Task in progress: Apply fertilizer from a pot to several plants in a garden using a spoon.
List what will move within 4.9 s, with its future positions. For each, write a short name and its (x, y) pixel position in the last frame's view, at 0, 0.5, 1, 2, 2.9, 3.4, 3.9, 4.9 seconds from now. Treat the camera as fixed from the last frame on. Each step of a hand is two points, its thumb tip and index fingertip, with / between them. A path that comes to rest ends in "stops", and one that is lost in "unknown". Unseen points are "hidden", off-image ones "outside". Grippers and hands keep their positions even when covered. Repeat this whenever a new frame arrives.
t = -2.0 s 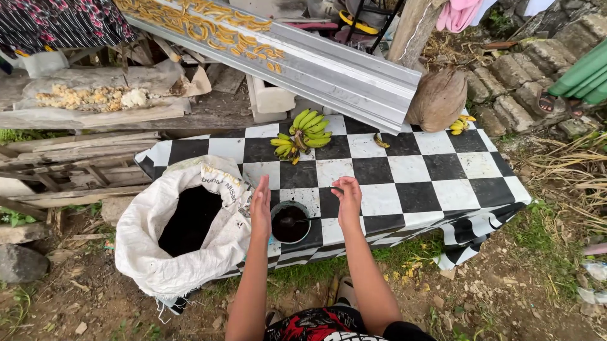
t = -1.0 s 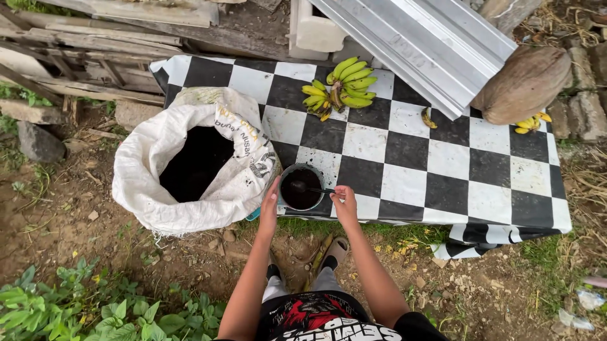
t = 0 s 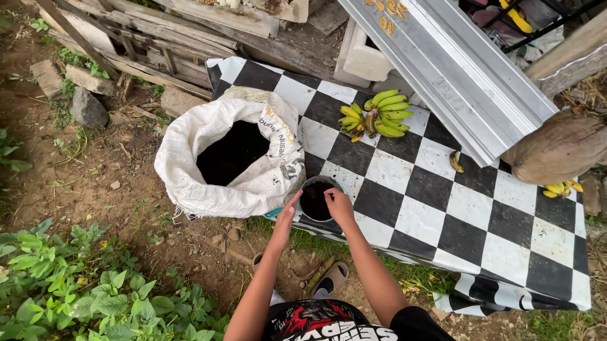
dark metal spoon: (324, 194) (341, 203) (326, 196) (333, 200) (340, 214) (343, 202) (372, 189) (555, 337)
left hand: (293, 205)/(300, 190) (300, 197)/(308, 183) (291, 200)/(298, 184) (287, 181)/(305, 169) (297, 190)/(313, 180) (296, 185)/(311, 175) (312, 172)/(329, 162) (484, 231)/(496, 233)
right hand: (326, 195)/(325, 192) (347, 202)/(348, 202) (327, 196)/(326, 195) (344, 204)/(339, 202) (352, 222)/(349, 220) (357, 213)/(354, 208) (388, 207)/(381, 202) outside

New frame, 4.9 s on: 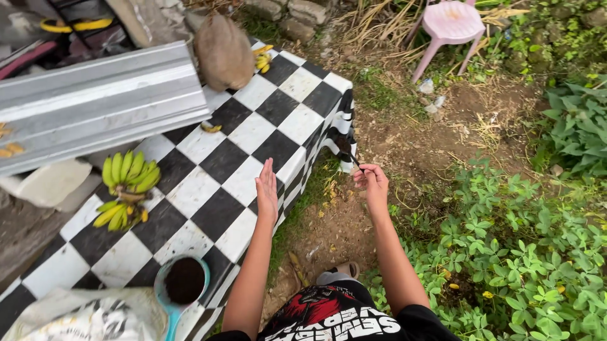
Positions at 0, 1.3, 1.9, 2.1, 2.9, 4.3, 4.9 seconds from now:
dark metal spoon: (352, 157) (515, 144) (545, 100) (555, 97) outside outside outside
left hand: (256, 175)/(267, 158) (425, 96)/(440, 96) (449, 49)/(464, 57) (455, 47)/(471, 56) (529, 24)/(541, 33) outside outside
right hand: (368, 169)/(360, 166) (516, 161)/(511, 156) (536, 118)/(532, 114) (544, 114)/(539, 111) outside/(605, 93) outside outside

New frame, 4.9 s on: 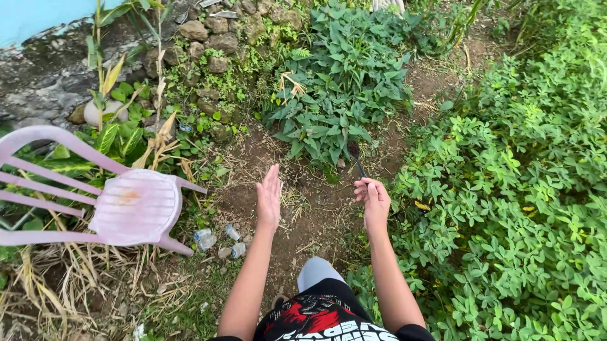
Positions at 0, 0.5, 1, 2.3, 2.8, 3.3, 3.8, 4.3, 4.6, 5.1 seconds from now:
dark metal spoon: (358, 161) (368, 127) (395, 90) (389, 35) (397, 20) (394, 11) (400, 1) outside outside outside
left hand: (257, 180)/(273, 163) (275, 141)/(290, 130) (308, 98)/(320, 91) (312, 44)/(322, 41) (322, 23)/(333, 23) (321, 15)/(330, 14) (330, 8)/(338, 6) outside outside outside
right hand: (371, 183)/(363, 178) (380, 150)/(373, 145) (406, 110)/(400, 106) (398, 52)/(394, 49) (404, 38)/(401, 36) (401, 29)/(398, 26) (408, 17)/(404, 15) outside outside outside

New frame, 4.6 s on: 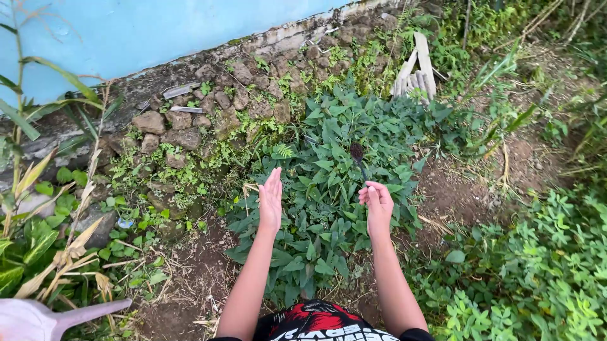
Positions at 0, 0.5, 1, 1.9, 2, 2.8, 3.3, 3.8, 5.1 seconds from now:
dark metal spoon: (360, 163) (367, 161) (374, 162) (350, 145) (344, 141) (302, 125) (297, 110) (319, 91) (317, 100)
left hand: (259, 183)/(274, 167) (276, 184)/(288, 169) (281, 181)/(295, 166) (260, 170)/(274, 157) (256, 167)/(270, 153) (215, 161)/(229, 146) (219, 153)/(229, 138) (252, 139)/(256, 124) (246, 156)/(247, 143)
right hand: (372, 187)/(367, 182) (380, 184)/(374, 180) (385, 186)/(380, 181) (362, 167)/(357, 163) (357, 163)/(352, 159) (316, 143)/(312, 140) (313, 126)/(308, 124) (336, 104)/(330, 103) (330, 115)/(325, 112)

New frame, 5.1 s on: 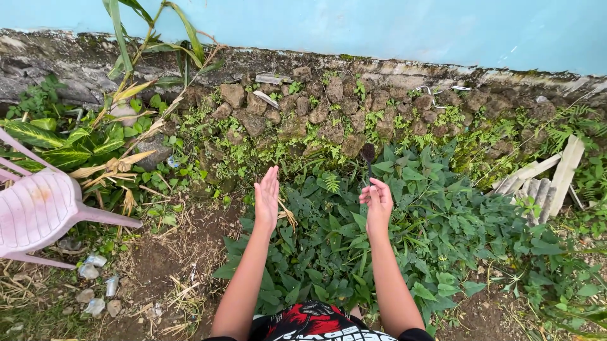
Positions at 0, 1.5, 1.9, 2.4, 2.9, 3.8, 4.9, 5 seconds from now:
dark metal spoon: (369, 163) (332, 214) (320, 233) hidden hidden hidden (269, 135) (274, 132)
left hand: (255, 180)/(271, 166) (274, 212)/(282, 207) (271, 224)/(277, 220) (271, 227)/(277, 224) (274, 229)/(281, 225) (262, 233)/(270, 228) (171, 165)/(185, 149) (172, 170)/(186, 152)
right hand: (372, 186)/(371, 179) (341, 225)/(339, 221) (323, 234)/(319, 232) (314, 222)/(311, 221) (314, 228)/(311, 232) (322, 258)/(322, 255) (283, 153)/(281, 148) (285, 151)/(282, 144)

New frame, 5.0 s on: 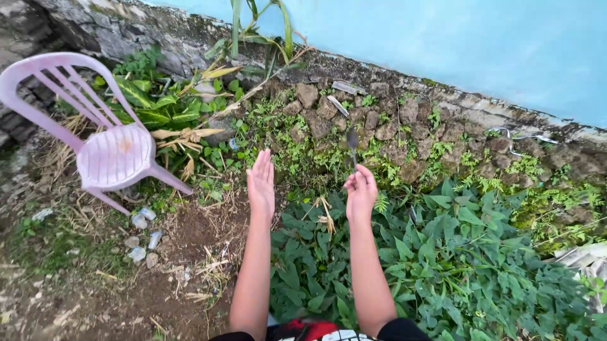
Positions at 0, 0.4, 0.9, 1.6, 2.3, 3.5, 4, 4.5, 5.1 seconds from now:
dark metal spoon: (353, 150) (385, 192) (371, 219) (253, 233) (88, 289) outside outside outside outside
left hand: (248, 166)/(263, 150) (262, 240)/(275, 212) (271, 326)/(275, 278) outside/(157, 304) outside outside outside outside outside
right hand: (359, 171)/(357, 164) (391, 213)/(387, 205) (383, 243)/(377, 237) (275, 254)/(266, 249) (132, 302)/(119, 302) outside outside outside outside

